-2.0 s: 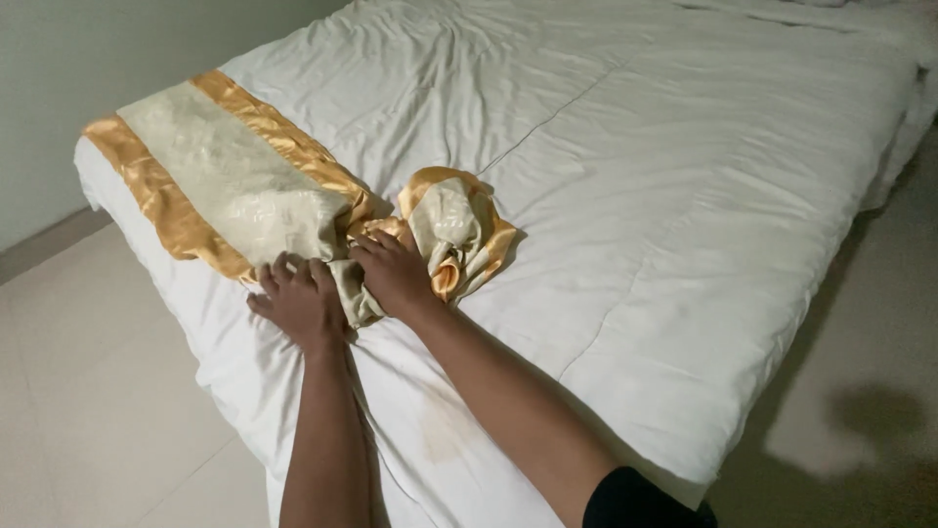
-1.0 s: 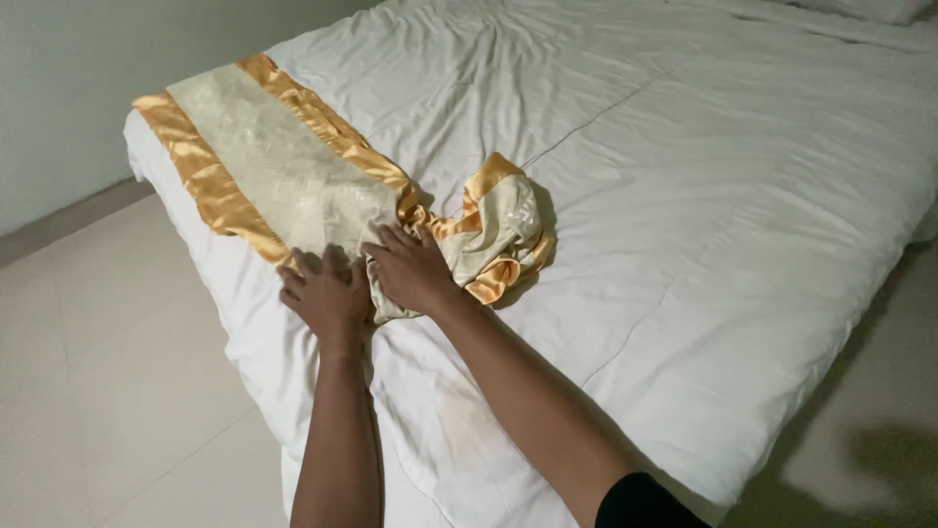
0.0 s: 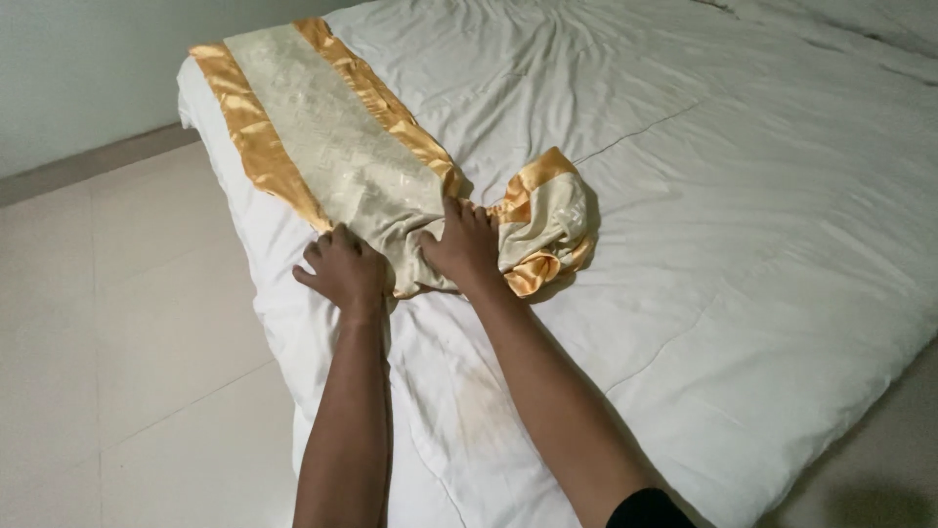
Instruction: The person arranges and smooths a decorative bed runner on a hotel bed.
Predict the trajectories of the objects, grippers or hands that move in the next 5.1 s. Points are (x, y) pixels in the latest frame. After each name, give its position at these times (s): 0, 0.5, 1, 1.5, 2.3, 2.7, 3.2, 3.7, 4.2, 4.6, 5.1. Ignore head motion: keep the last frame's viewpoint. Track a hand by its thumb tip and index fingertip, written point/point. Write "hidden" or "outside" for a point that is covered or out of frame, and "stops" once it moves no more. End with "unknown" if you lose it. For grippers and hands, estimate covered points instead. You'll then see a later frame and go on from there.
cream bed runner with gold satin borders: (374, 179) (383, 189) (378, 190) (382, 182) (388, 178) (390, 180) (387, 179) (386, 188) (392, 189) (419, 208) (428, 200)
left hand: (360, 247)/(338, 229) (358, 243)/(344, 221) (351, 252)/(342, 223) (344, 232)/(322, 236) (369, 223)/(363, 234) (336, 225)/(327, 241) (288, 231)/(255, 247) (404, 229)/(392, 221) (483, 264)/(462, 227) (519, 324)/(506, 253) (481, 275)/(463, 267)
right hand: (418, 235)/(450, 192) (483, 233)/(492, 220) (460, 224)/(460, 211) (477, 204)/(482, 182) (471, 213)/(473, 199) (470, 212)/(473, 200) (488, 205)/(485, 188) (500, 179)/(504, 145) (529, 223)/(556, 227) (580, 181)/(588, 191) (572, 233)/(596, 238)

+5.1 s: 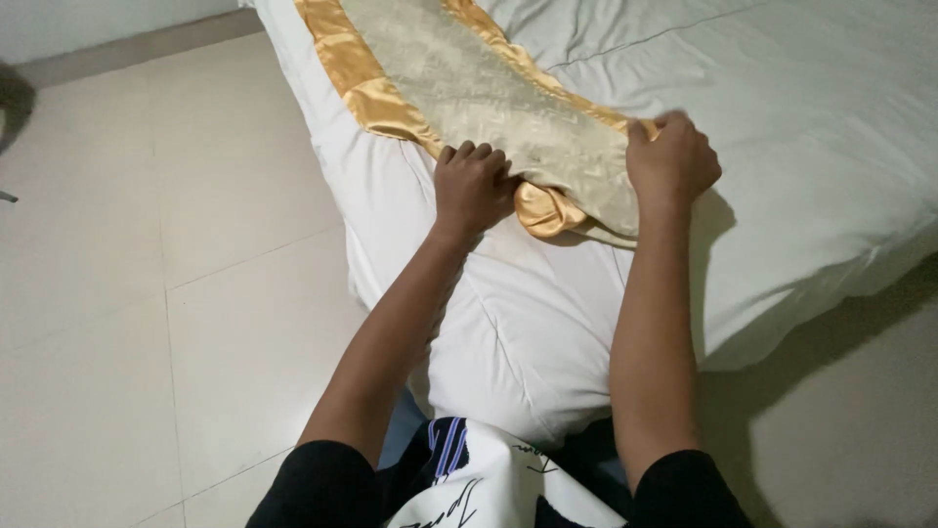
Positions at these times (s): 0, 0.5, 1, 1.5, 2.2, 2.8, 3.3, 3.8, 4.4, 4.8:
cream bed runner with gold satin borders: (472, 91) (470, 87) (472, 95) (468, 105) (471, 93) (477, 101) (472, 94) (477, 99) (482, 104) (484, 109)
left hand: (516, 177)/(500, 166) (500, 164)/(488, 156) (483, 178)/(482, 157) (469, 206)/(457, 200) (486, 235)/(488, 216) (553, 303)/(560, 272) (541, 346)/(557, 288) (498, 320)/(512, 288) (492, 306)/(490, 276) (521, 334)/(531, 308)
right hand: (615, 139)/(638, 150) (548, 166)/(554, 168) (567, 133)/(576, 149) (518, 259)/(539, 228) (613, 222)/(626, 213) (546, 322)/(593, 270) (575, 304)/(576, 280) (647, 311)/(677, 302) (709, 343)/(758, 326) (822, 462)/(841, 382)

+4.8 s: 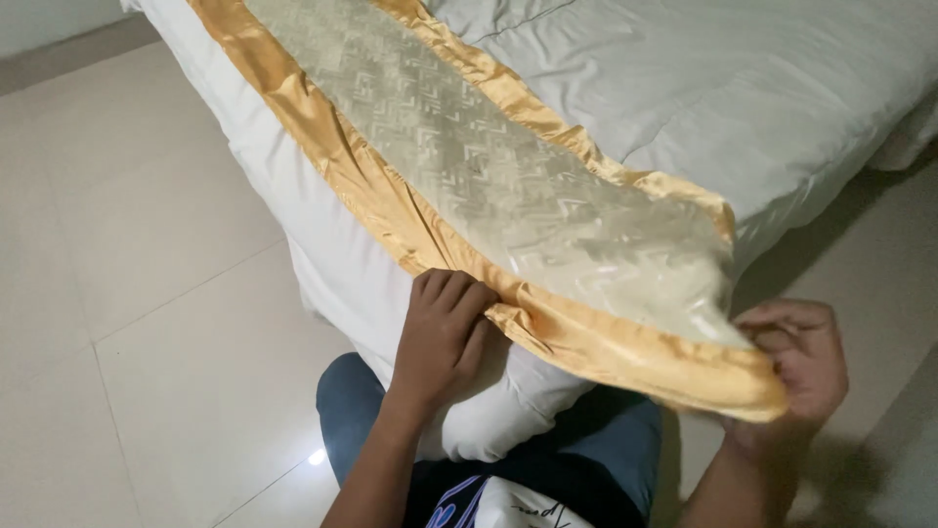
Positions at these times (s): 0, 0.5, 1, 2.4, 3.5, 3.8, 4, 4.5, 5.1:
cream bed runner with gold satin borders: (410, 100) (421, 110) (415, 124) (433, 134) outside stops
left hand: (485, 322)/(491, 296) (499, 331)/(497, 313) (457, 307)/(445, 326) (443, 322)/(443, 275) (469, 269)/(447, 219) (482, 221)/(455, 171) (468, 154)/(433, 82) outside outside
right hand: (777, 391)/(782, 314) (695, 393)/(689, 334) (697, 266)/(710, 265) (702, 261)/(722, 239) (536, 253)/(561, 191) (540, 214)/(564, 158) (544, 121)/(587, 46) outside outside

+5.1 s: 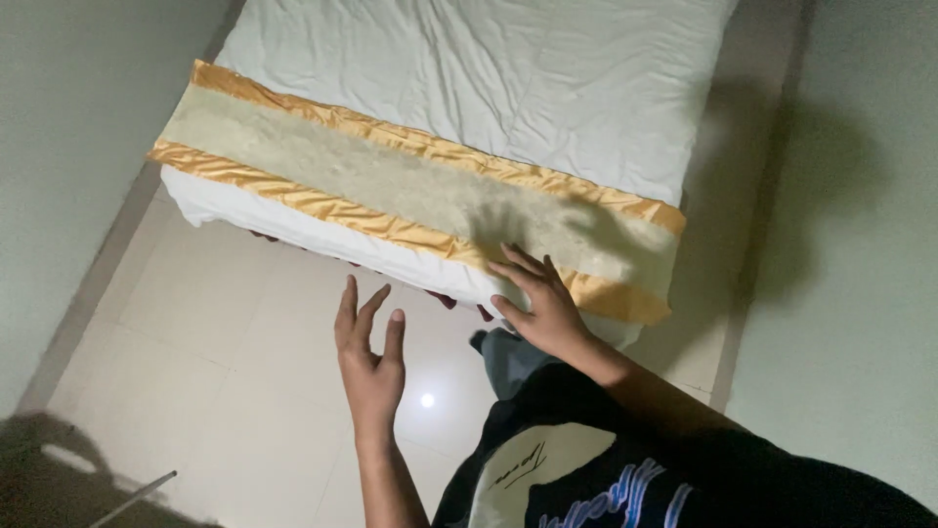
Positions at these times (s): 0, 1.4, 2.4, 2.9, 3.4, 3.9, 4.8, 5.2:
left hand: (398, 313)/(388, 289) outside outside outside (115, 30)/(131, 26) (219, 105)/(231, 96) (297, 130)/(312, 109) (299, 130)/(315, 109)
right hand: (495, 301)/(495, 262) (103, 149)/(109, 119) outside/(13, 69) (29, 47)/(54, 45) (87, 49)/(98, 53) (208, 118)/(223, 123) (290, 147)/(313, 149) (285, 142)/(306, 144)

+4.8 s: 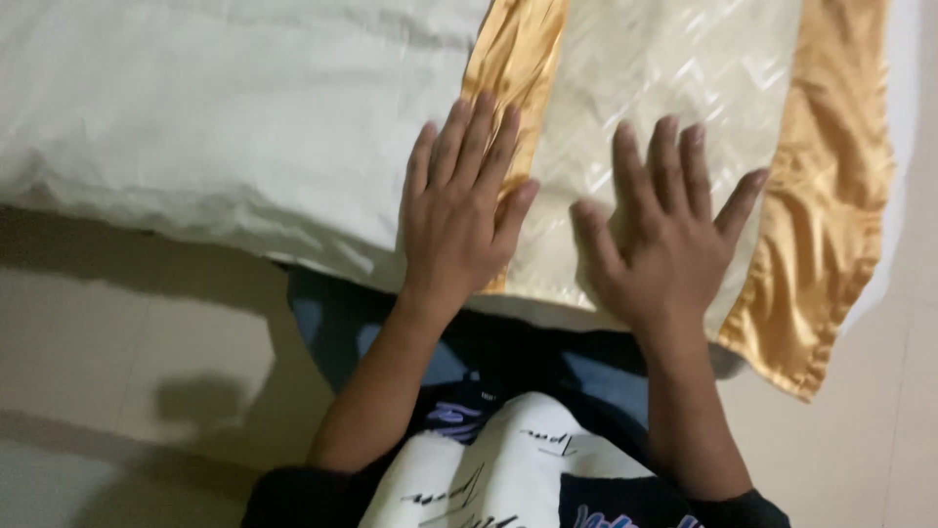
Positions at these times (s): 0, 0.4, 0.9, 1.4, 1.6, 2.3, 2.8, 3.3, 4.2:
cream bed runner with gold satin borders: (674, 81) (674, 81) (674, 81) (674, 81) (674, 81) outside (807, 17) (827, 21) (827, 29)
left hand: (532, 181)/(512, 107) (536, 176)/(512, 99) (544, 188)/(547, 108) (549, 167)/(558, 91) (552, 168)/(561, 93) (548, 154)/(553, 101) (522, 98)/(523, 72) (480, 102)/(510, 68) (510, 94)/(527, 60)
right hand: (577, 209)/(623, 134) (595, 191)/(639, 120) (593, 216)/(665, 150) (601, 208)/(686, 149) (604, 205)/(687, 146) (636, 199)/(675, 171) (727, 221)/(797, 161) (851, 234)/outside outside

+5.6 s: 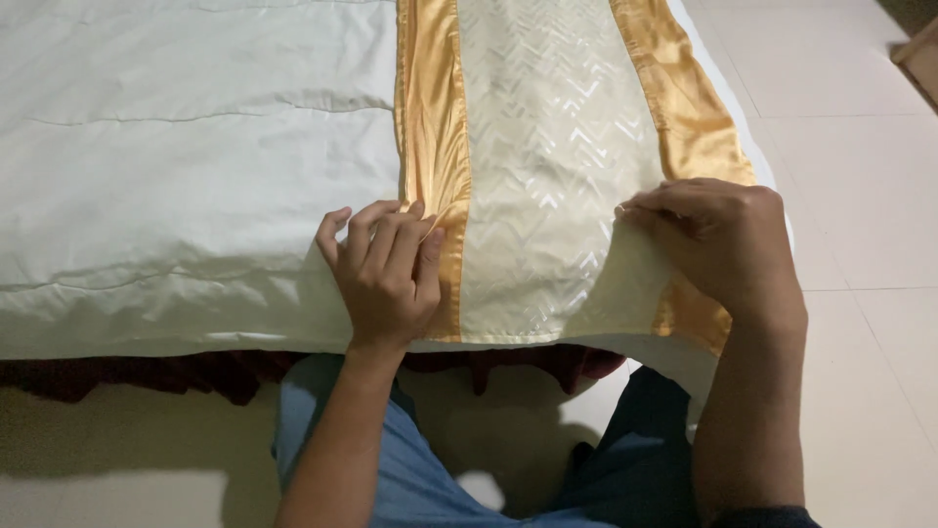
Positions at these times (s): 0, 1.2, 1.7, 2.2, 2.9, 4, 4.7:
cream bed runner with gold satin borders: (554, 103) (558, 97) (570, 98) (540, 71) stops
left hand: (436, 224)/(427, 228) (383, 173)/(369, 195) (408, 179)/(372, 210) (389, 160)/(400, 131) (426, 76)/(411, 53) (461, 462)/(421, 384) outside
right hand: (629, 212)/(631, 200) (759, 170)/(794, 166) (634, 189)/(654, 167) (560, 210)/(566, 162) (533, 182)/(545, 141) (456, 352)/(433, 262) outside/(578, 414)

